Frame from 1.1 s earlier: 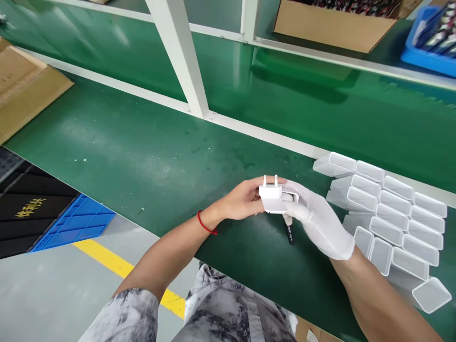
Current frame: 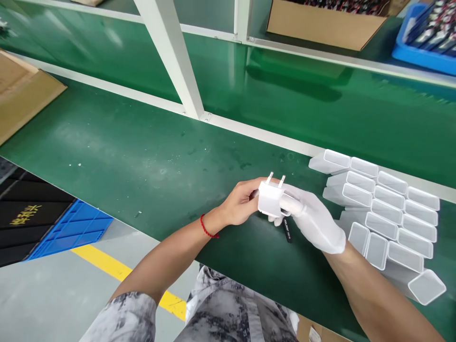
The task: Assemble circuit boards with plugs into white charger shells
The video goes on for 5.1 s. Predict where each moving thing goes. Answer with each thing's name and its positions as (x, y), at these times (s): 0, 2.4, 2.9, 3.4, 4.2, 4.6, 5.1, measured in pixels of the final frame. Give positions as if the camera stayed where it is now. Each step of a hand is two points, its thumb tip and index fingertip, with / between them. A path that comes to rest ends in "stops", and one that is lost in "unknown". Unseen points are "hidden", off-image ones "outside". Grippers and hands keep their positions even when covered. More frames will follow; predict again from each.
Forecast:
white charger shell with fitted board and plug: (271, 199) (305, 176) (278, 188) (428, 179) hidden hidden hidden
black tweezers: (286, 229) (286, 229) (286, 229) (286, 229) (286, 229) (288, 215) (287, 213)
left hand: (271, 199)/(283, 188) (263, 177)/(275, 190) (271, 188)/(265, 202) (269, 195)/(274, 197) (271, 194)/(274, 195) (271, 202)/(279, 197) (275, 197)/(271, 201)
right hand: (274, 192)/(270, 205) (310, 166)/(289, 165) (300, 177)/(281, 178) unknown

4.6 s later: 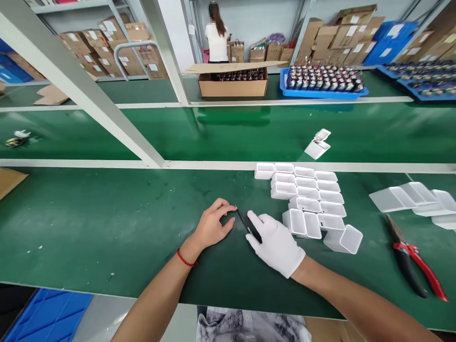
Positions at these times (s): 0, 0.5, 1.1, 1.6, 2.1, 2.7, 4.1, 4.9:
black tweezers: (245, 223) (246, 223) (258, 219) (258, 228) (251, 231) (247, 233) hidden (250, 225)
left hand: (231, 217)/(237, 211) (232, 212)/(231, 216) (233, 213)/(228, 214) (231, 216)/(226, 206) (236, 226)/(234, 214) (238, 228)/(234, 217) (236, 217)/(233, 212) (238, 218)/(231, 215)
right hand: (250, 231)/(246, 216) (250, 230)/(253, 228) (255, 222)/(250, 209) (253, 227)/(246, 221) (251, 232)/(241, 220) (250, 233)/(241, 231) unknown

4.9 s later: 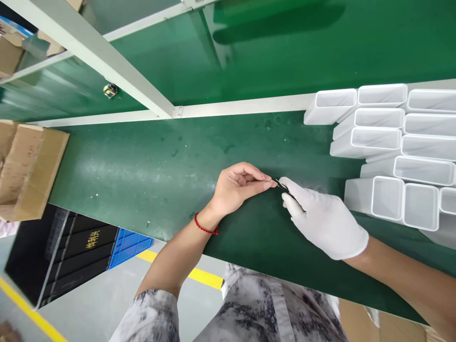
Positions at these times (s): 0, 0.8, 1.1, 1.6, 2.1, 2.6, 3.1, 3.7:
left hand: (274, 187)/(262, 180) (276, 185)/(265, 182) (277, 185)/(267, 182) (270, 179)/(264, 176) (272, 178)/(260, 175) (271, 178)/(261, 175) (271, 179)/(261, 175) (280, 186)/(276, 189)

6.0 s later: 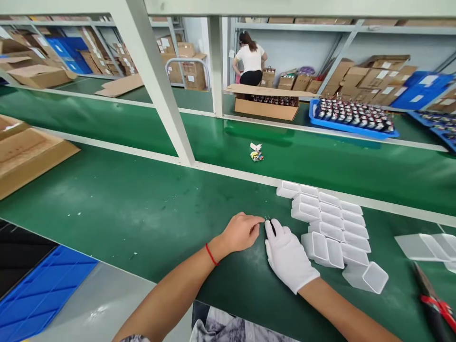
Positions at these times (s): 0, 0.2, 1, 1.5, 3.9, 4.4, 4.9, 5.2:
black tweezers: (273, 228) (272, 228) (275, 237) (275, 237) hidden hidden hidden hidden
circuit board with white plug: (256, 153) (256, 153) (292, 152) (327, 151) hidden hidden (290, 216) (290, 212)
white charger shell: (316, 246) (316, 246) (316, 246) (316, 246) hidden hidden hidden (270, 220)
left hand: (255, 225)/(263, 223) (255, 225)/(263, 223) (256, 233)/(256, 234) (260, 223)/(264, 223) unknown

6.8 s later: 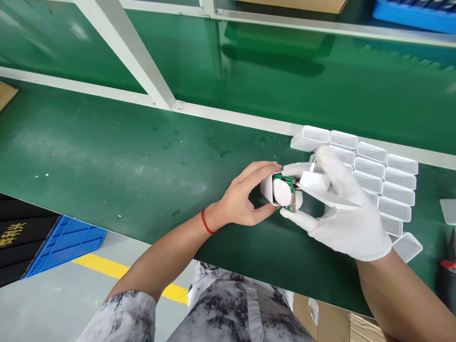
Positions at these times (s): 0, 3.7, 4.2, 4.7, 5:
circuit board with white plug: hidden (257, 189) (260, 188) (270, 193) (270, 175)
white charger shell: (269, 188) hidden hidden (260, 187) (261, 177)

